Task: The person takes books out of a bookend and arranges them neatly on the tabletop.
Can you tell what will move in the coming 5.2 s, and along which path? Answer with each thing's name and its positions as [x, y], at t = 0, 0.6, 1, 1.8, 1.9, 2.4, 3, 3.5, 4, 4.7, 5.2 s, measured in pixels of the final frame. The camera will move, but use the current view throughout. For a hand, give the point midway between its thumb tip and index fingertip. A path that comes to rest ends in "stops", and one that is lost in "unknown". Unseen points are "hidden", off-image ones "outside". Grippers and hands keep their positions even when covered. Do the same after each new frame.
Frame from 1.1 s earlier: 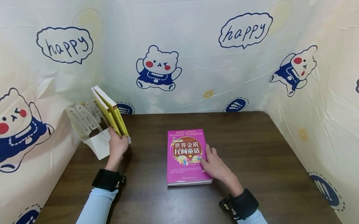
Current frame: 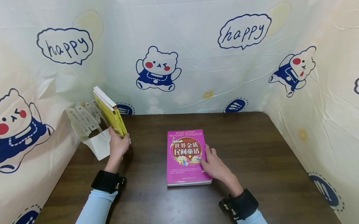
yellow book with lion cover: [109, 113] [109, 119] [109, 119] [111, 120] [110, 121] [111, 123] [111, 125] [111, 125] [111, 126] [107, 126] [106, 127]
left hand: [112, 129] [111, 132] [113, 131] [113, 133] [113, 134] [113, 136] [112, 138] [111, 139] [110, 140] stops

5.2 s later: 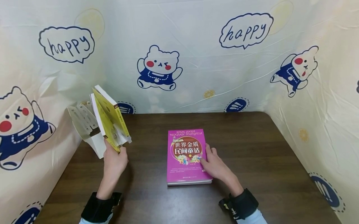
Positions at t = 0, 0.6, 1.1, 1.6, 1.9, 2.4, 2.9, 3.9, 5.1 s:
yellow book with lion cover: [107, 125] [106, 125] [107, 126] [109, 127] [109, 128] [112, 129] [118, 128] [134, 127] [147, 127]
left hand: [108, 139] [110, 142] [112, 144] [114, 145] [115, 147] [119, 148] [124, 147] [137, 147] [147, 146]

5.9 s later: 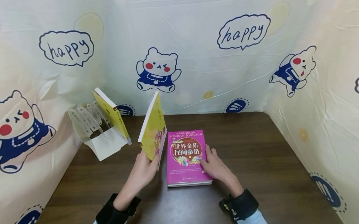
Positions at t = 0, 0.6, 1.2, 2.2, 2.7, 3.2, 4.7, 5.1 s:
yellow book with lion cover: [154, 129] [157, 130] [159, 130] [166, 135] [171, 139] [171, 140] [173, 140] [174, 141]
left hand: [152, 147] [155, 147] [157, 146] [162, 151] [165, 154] [165, 153] [157, 141] [156, 141]
right hand: [198, 153] [199, 149] [198, 146] [186, 135] [182, 132] [181, 134] [183, 136] [184, 138]

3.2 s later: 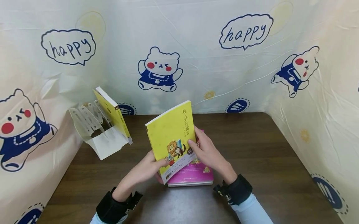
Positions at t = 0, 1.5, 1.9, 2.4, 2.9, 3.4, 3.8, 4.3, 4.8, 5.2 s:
yellow book with lion cover: [172, 139] [174, 140] [175, 141] [177, 141] [179, 141] [180, 141] [182, 143] [183, 144] [184, 145] [185, 146]
left hand: [166, 153] [158, 140] [158, 141] [159, 142] [156, 140] [157, 140] [158, 140] stops
right hand: [182, 134] [184, 136] [185, 138] [187, 137] [189, 137] [190, 137] [192, 138] [192, 140] stops

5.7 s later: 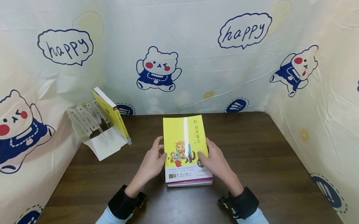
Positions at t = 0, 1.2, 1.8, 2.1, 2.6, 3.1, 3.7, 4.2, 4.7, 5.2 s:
left hand: [160, 145] [164, 150] [165, 152] [165, 153] [164, 152] [164, 152] [165, 152] [164, 150] [137, 135] [118, 128]
right hand: [194, 145] [196, 149] [197, 151] stops

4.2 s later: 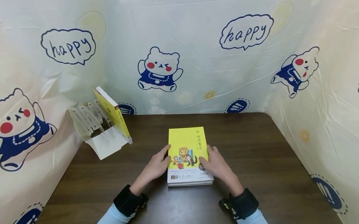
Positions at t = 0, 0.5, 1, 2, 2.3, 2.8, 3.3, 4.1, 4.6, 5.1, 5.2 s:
yellow book with brown spine patch: [113, 113] [113, 113] [113, 113] [114, 112] [114, 113] [115, 113] [115, 116] [116, 117] [117, 122] stops
left hand: [165, 150] [138, 135] [120, 127] [112, 119] [112, 117] [112, 120] [113, 123] [114, 122] [114, 127] stops

